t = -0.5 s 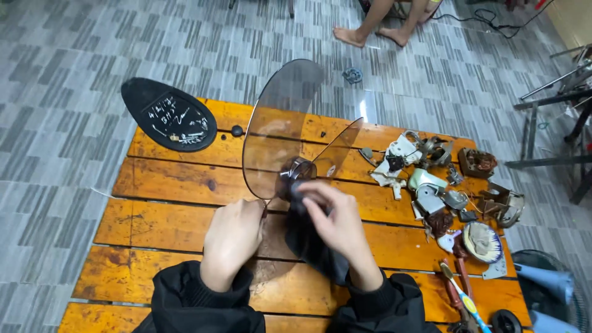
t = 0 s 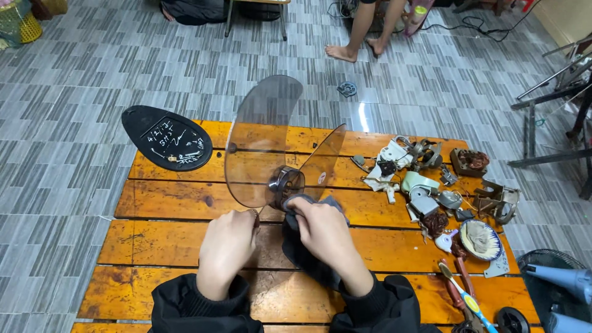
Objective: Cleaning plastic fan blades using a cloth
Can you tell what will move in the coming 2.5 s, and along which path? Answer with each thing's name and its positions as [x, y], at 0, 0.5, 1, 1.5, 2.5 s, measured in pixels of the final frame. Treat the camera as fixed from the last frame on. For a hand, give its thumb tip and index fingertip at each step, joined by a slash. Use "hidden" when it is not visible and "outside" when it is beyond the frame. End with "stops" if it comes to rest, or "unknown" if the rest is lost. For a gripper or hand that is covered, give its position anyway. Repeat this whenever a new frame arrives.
right hand: [302, 217]/[292, 205] [310, 205]/[300, 192] [311, 203]/[302, 188] [310, 200]/[304, 186] [296, 195]/[295, 183]

